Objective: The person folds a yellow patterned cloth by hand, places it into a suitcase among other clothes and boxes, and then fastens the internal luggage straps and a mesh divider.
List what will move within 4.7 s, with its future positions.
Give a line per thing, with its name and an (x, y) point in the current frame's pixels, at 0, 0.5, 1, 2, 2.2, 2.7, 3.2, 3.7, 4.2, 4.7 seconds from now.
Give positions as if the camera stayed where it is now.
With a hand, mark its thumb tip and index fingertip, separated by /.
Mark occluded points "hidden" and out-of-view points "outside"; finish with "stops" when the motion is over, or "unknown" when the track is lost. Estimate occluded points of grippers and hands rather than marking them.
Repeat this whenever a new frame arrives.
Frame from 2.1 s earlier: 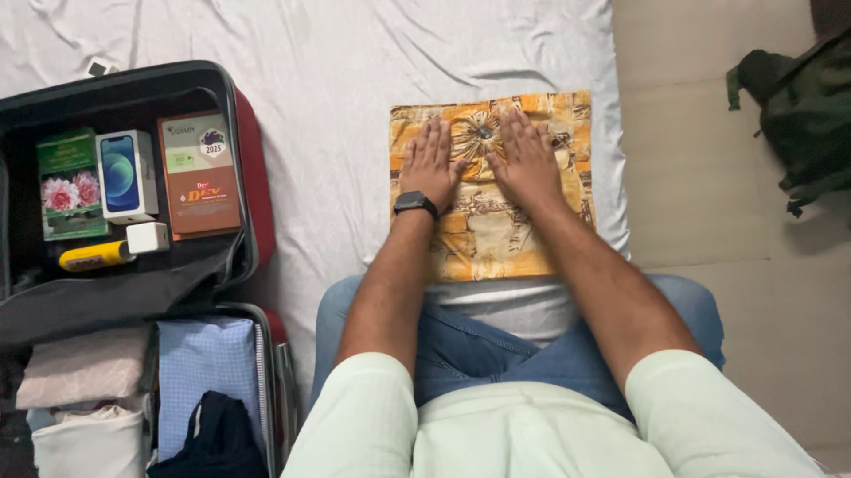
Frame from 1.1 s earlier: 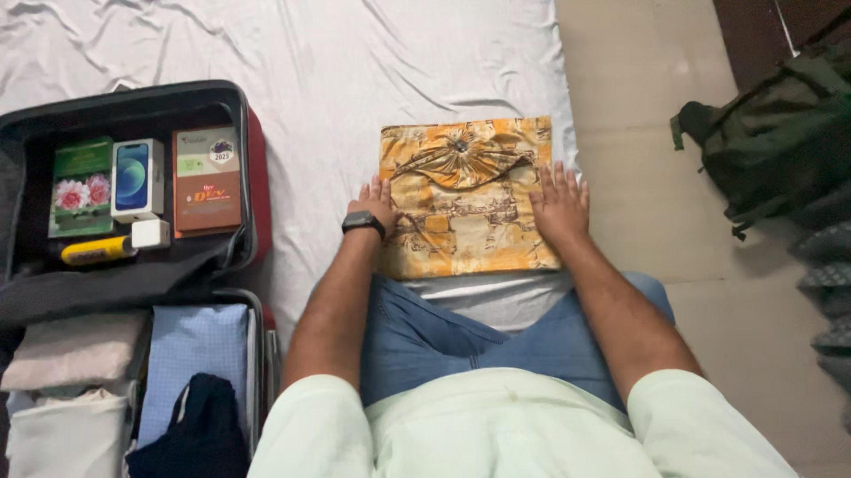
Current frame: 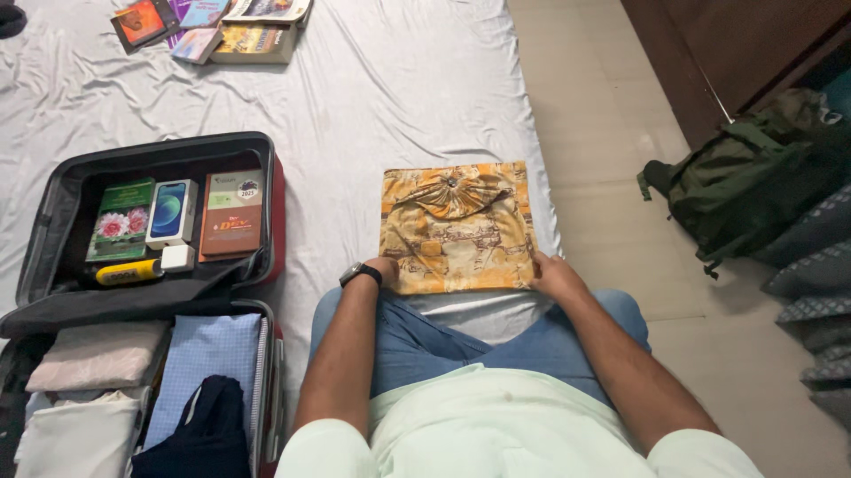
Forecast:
yellow patterned cloth: (457, 228) (457, 229) (456, 224) (467, 245) (467, 244) stops
left hand: (396, 275)/(399, 274) (385, 268)/(387, 265) (380, 270)/(377, 263) (375, 247)/(376, 248) (379, 240)/(378, 240) (383, 208)/(381, 208) (400, 217)/(379, 201) (397, 240)/(398, 209) (397, 245)/(377, 226) (401, 246)/(387, 213)
right hand: (531, 282)/(535, 262) (534, 286)/(528, 276) (545, 261)/(541, 256) (561, 257)/(554, 258) (546, 262)/(545, 249) (542, 219)/(559, 205) (533, 213)/(537, 202) (531, 216)/(534, 200) (536, 229)/(558, 223) (527, 237)/(548, 218)

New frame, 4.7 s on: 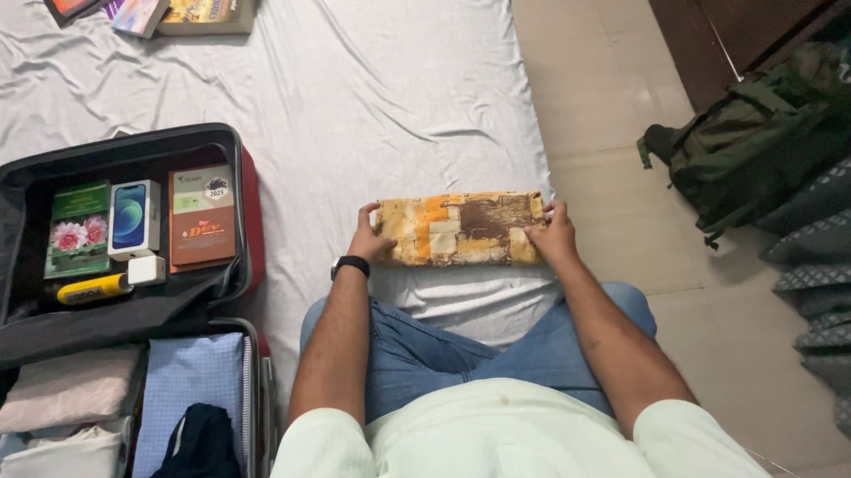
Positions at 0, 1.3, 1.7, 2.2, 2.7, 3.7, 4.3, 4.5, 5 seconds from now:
left hand: (393, 242)/(376, 206) (385, 255)/(374, 234) (410, 258)/(408, 236) (419, 254)/(417, 224) (438, 235)/(436, 209) (438, 230)/(418, 198) (417, 250)/(404, 209) (396, 280)/(381, 217) (384, 277)/(369, 220)
right hand: (527, 227)/(549, 206) (517, 231)/(528, 206) (516, 237)/(523, 214) (500, 242)/(504, 219) (447, 230)/(448, 201) (443, 227)/(458, 194) (477, 225)/(491, 193) (484, 224)/(500, 192) (511, 219)/(532, 197)

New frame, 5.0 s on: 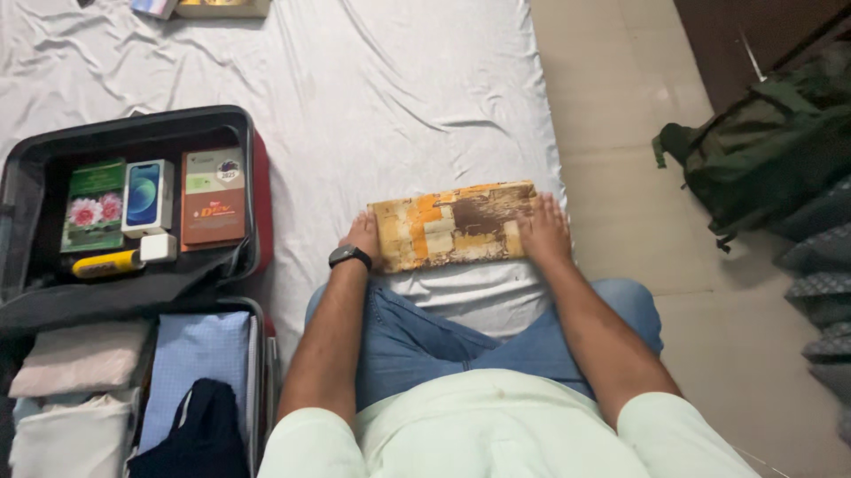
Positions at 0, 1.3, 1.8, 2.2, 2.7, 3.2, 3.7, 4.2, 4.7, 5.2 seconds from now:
left hand: (386, 265)/(374, 207) (387, 251)/(377, 214) (387, 241)/(369, 215) (384, 240)/(381, 210) (388, 245)/(389, 206) (383, 247)/(368, 202) (410, 231)/(419, 203) (461, 254)/(458, 213) (462, 255)/(460, 212) (449, 232)/(456, 211)
right hand: (518, 213)/(541, 191) (519, 229)/(535, 195) (525, 219)/(536, 198) (527, 223)/(527, 195) (533, 226)/(538, 195) (534, 224)/(546, 194) (527, 225)/(562, 208) (529, 223)/(538, 207) (495, 222)/(512, 186) (461, 232)/(471, 191)

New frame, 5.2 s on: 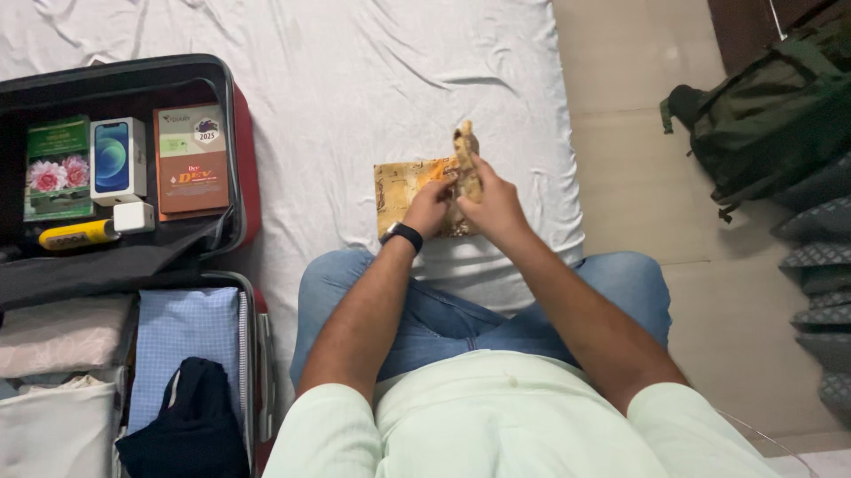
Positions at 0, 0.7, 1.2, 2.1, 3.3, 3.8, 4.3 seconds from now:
left hand: (448, 199)/(456, 177) (433, 185)/(429, 181) (427, 197)/(424, 184) (428, 193)/(411, 182) (451, 192)/(442, 156) (430, 202)/(432, 167) (434, 207)/(427, 168)
right hand: (464, 199)/(474, 156) (423, 234)/(423, 202) (465, 202)/(485, 169) (454, 215)/(471, 175) (450, 225)/(456, 183) (476, 218)/(456, 193) (467, 235)/(455, 191)

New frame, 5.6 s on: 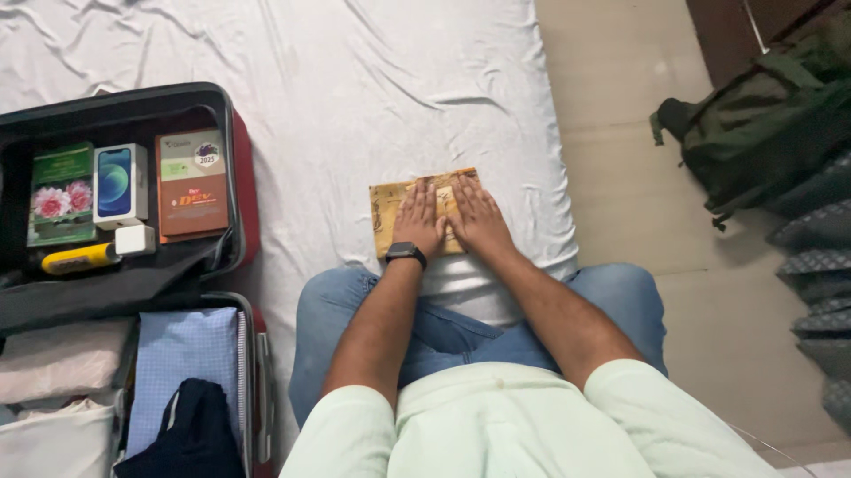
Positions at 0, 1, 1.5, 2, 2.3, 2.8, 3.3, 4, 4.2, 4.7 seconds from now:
yellow patterned cloth: (429, 214) (425, 214) (434, 210) (445, 208) stops
left hand: (445, 217)/(430, 183) (403, 230)/(363, 217) (404, 209)/(388, 198) (436, 213)/(420, 197) (450, 215)/(440, 198) (458, 213)/(447, 194) (455, 212)/(452, 195) (452, 211)/(442, 181) (451, 213)/(440, 182) (454, 218)/(445, 184)
right hand: (451, 217)/(457, 183) (465, 241)/(432, 221) (455, 244)/(434, 214) (456, 246)/(440, 219) (459, 239)/(448, 221) (468, 221)/(463, 216) (457, 218)/(468, 193) (465, 220)/(462, 207) (459, 220)/(461, 205) (427, 219)/(437, 184)

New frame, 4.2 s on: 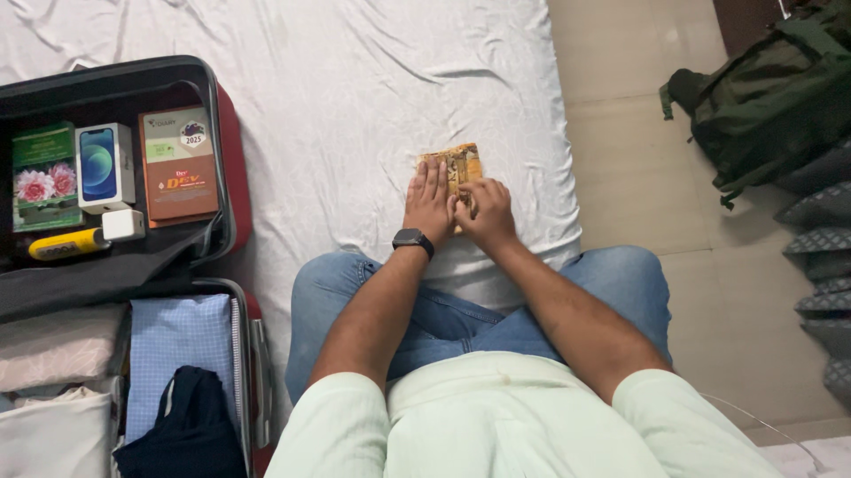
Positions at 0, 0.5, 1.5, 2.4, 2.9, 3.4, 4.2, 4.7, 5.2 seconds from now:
yellow patterned cloth: (452, 189) (450, 188) (447, 192) (441, 196) (438, 205) (435, 202) (445, 189) (441, 190) (439, 197)
left hand: (452, 197)/(441, 164) (455, 202)/(445, 167) (441, 208)/(437, 174) (423, 214)/(401, 185) (422, 204)/(418, 194) (418, 201)/(416, 185) (424, 221)/(409, 167) (424, 222)/(420, 174) (408, 197)/(397, 156)
right hand: (460, 205)/(463, 189) (427, 203)/(438, 166) (441, 210)/(439, 178) (447, 217)/(459, 171) (444, 219)/(470, 179) (438, 222)/(460, 173) (448, 206)/(464, 160) (442, 227)/(462, 161) (451, 234)/(459, 159)

